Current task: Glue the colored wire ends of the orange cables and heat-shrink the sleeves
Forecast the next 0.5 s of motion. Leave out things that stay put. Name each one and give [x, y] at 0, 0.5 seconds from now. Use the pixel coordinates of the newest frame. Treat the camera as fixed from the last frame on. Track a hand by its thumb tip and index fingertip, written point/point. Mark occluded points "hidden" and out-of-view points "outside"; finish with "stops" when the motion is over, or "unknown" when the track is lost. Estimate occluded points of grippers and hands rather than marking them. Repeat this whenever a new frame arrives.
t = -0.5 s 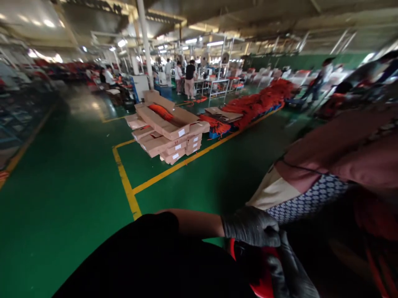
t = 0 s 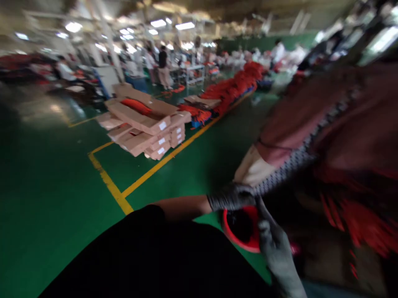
left hand: [254, 200]/[252, 200] [271, 205]/[257, 205]
right hand: [255, 217]/[250, 200] [287, 220]/[258, 198]

